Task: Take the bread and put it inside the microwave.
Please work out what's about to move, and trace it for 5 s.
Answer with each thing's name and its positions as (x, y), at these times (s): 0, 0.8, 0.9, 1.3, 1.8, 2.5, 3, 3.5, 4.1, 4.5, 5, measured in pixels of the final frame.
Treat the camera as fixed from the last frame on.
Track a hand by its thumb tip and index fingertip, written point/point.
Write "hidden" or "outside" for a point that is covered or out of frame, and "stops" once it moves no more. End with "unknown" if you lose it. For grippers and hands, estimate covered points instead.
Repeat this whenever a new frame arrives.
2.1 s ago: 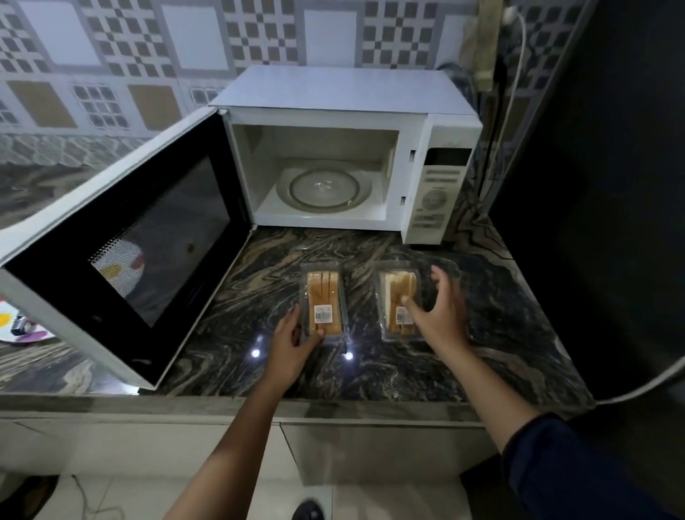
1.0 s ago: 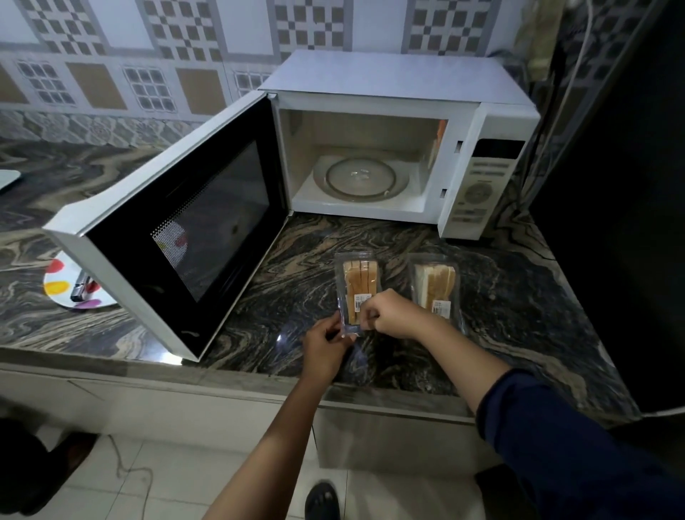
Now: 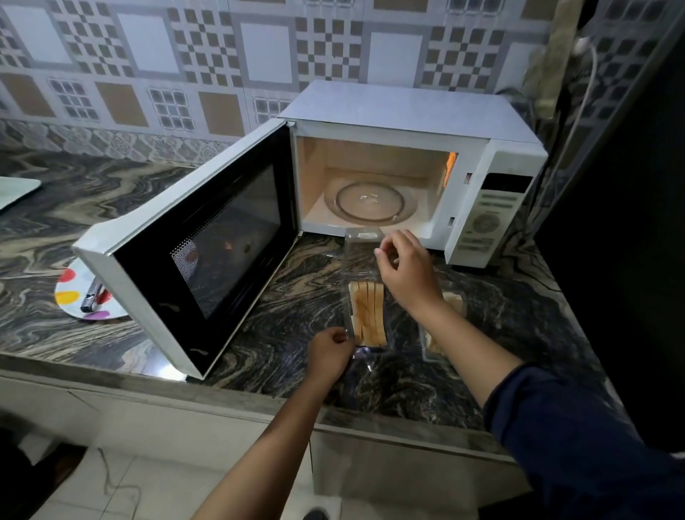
triangular bread sandwich: (368, 313) (368, 318) (368, 317) (372, 311) (410, 336) (454, 261) (395, 205) (393, 200) (393, 192) (390, 184) (390, 191)
left hand: (352, 337)/(344, 329) (357, 348)/(357, 347) (356, 349)/(358, 348) (358, 348)/(357, 346) (355, 347)/(357, 342) (338, 317)/(327, 298) (340, 266)/(336, 249) stops
right hand: (379, 247)/(384, 253) (348, 291)/(370, 284) (351, 292)/(369, 285) (357, 292)/(374, 285) (392, 316)/(412, 311) (442, 239)/(466, 245) (387, 185)/(397, 197) (374, 197)/(399, 195) (381, 206)/(402, 193) (377, 187)/(399, 165) (390, 205)/(397, 201)

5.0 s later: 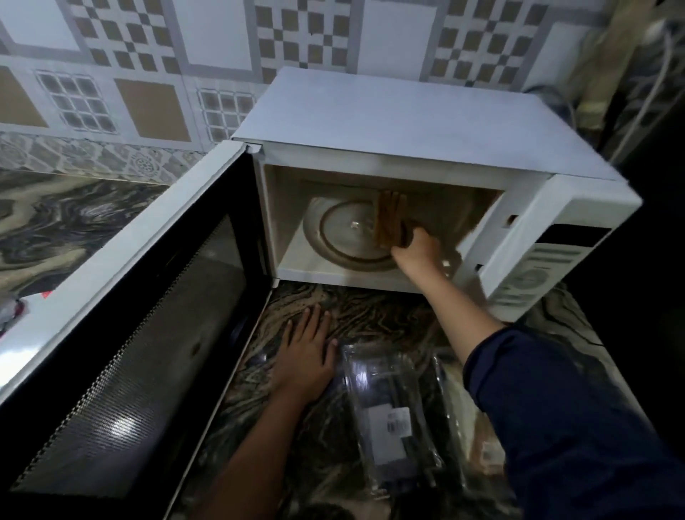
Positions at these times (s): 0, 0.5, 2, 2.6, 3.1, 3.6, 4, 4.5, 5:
triangular bread sandwich: (474, 420) (474, 420) (474, 420) (474, 420) (474, 420) (485, 430) (484, 429) (524, 450) (638, 495)
clear plastic sandwich box: (471, 422) (471, 422) (481, 444) (497, 439) (493, 426) (501, 415) (504, 414) (499, 410) (497, 427)
left hand: (335, 339)/(327, 305) (332, 433)/(311, 389) outside/(465, 513) outside/(463, 503) (482, 502)/(484, 503) (494, 506)/(495, 508) (496, 507)/(496, 509) (495, 508)/(505, 516) (493, 511)/(473, 488)
right hand: (394, 244)/(402, 236) (486, 374)/(482, 361) outside (588, 444)/(569, 446) (540, 428)/(542, 401) (475, 426)/(482, 407) (484, 418)/(486, 408) (524, 454)/(546, 441) (666, 511)/(676, 473)

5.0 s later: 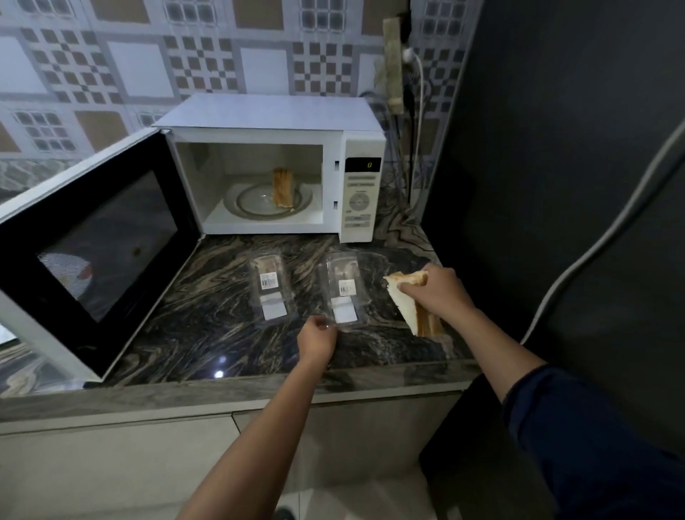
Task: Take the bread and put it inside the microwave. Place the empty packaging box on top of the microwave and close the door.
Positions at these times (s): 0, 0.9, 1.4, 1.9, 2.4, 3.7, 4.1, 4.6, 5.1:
triangular bread sandwich: (414, 302) (299, 219) (261, 207) (259, 207) (258, 198) (262, 189) stops
left hand: (334, 327)/(327, 323) (225, 318)/(212, 301) (238, 262)/(233, 249) (237, 252)/(233, 238) (237, 251)/(234, 238) (237, 253)/(234, 240) (238, 275)/(236, 268) (257, 315)/(256, 319) (257, 330)/(256, 327)
right hand: (398, 283)/(418, 276) (279, 197)/(301, 197) (240, 187)/(259, 188) (240, 187)/(256, 170) (245, 197)/(245, 181) (256, 187)/(263, 181) (272, 247)/(282, 235) (290, 311)/(297, 312) (292, 322)/(291, 322)

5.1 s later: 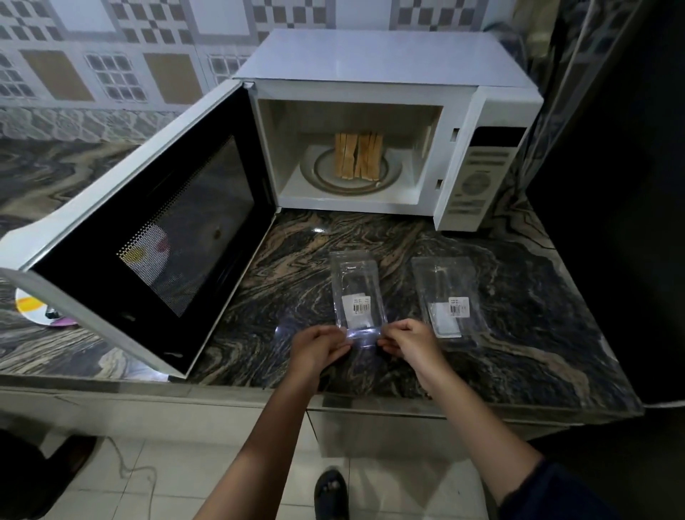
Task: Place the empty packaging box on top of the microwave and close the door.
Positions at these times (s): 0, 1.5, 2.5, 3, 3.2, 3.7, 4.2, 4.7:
clear plastic sandwich box: (358, 297) (358, 295) (358, 295) (358, 295) (358, 295) (358, 295) (362, 280) (373, 240)
clear plastic sandwich box: (448, 299) (445, 304) (449, 312) (450, 311) (450, 312) (451, 310) (446, 300) (486, 251)
left hand: (344, 336)/(344, 334) (436, 332)/(434, 342) (433, 349)/(438, 354) (434, 351)/(443, 358) (435, 346)/(441, 356) (393, 305)/(321, 282) (386, 302)/(338, 280) (403, 269)/(350, 241)
right hand: (383, 330)/(383, 331) (469, 331)/(466, 337) (475, 349)/(476, 351) (475, 353)/(476, 355) (475, 347)/(485, 353) (437, 316)/(487, 283) (427, 315)/(469, 284) (458, 270)/(505, 233)

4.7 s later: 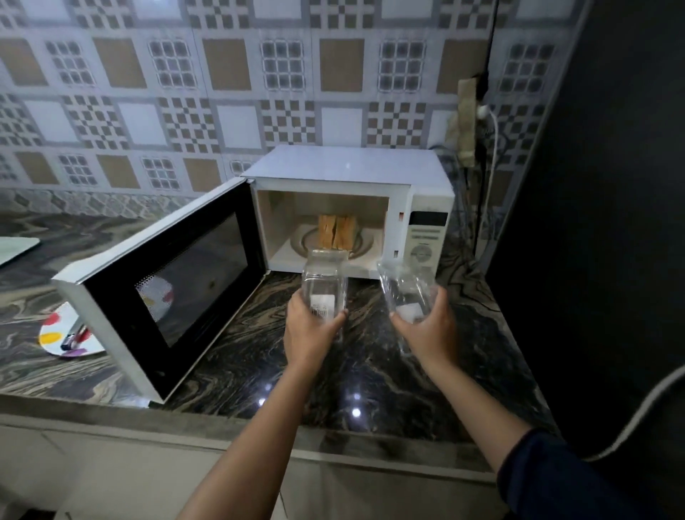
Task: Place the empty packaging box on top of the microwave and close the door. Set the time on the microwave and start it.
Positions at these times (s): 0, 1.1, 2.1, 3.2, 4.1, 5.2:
clear plastic sandwich box: (324, 287) (324, 153) (314, 151) stops
clear plastic sandwich box: (408, 297) (381, 160) (378, 151) stops
white microwave door with dark window: (177, 282) (177, 282) (177, 282) (199, 283) (312, 246) (313, 231)
left hand: (348, 310)/(309, 289) (335, 155)/(307, 145) (303, 128)/(274, 123) (93, 301)/(116, 293) (383, 261)/(383, 276) (391, 256)/(391, 267)
right hand: (391, 313)/(427, 286) (361, 155)/(397, 143) (364, 149)/(388, 127) (74, 276)/(101, 281) (386, 233)/(387, 214) (400, 201)/(424, 193)

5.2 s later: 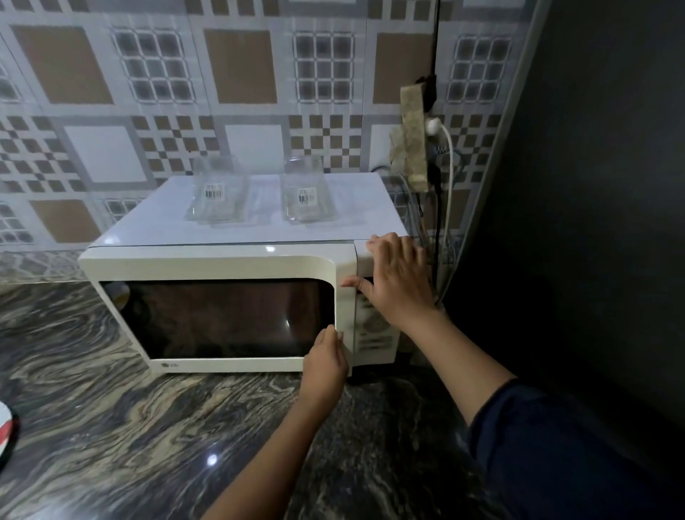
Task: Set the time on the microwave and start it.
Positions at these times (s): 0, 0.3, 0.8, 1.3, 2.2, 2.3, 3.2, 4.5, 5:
left hand: (338, 332)/(341, 345) (340, 328)/(343, 342) (339, 330)/(342, 340) (339, 327)/(341, 338) (339, 327)/(341, 340) (339, 327)/(340, 339) (339, 437)/(318, 403) stops
right hand: (341, 271)/(374, 248) (341, 271)/(376, 243) (382, 326)/(414, 282) (375, 338)/(398, 307) (375, 326)/(390, 311) (375, 325)/(389, 313) (389, 423)/(391, 387) (386, 396)/(397, 369) (375, 347)/(394, 332)

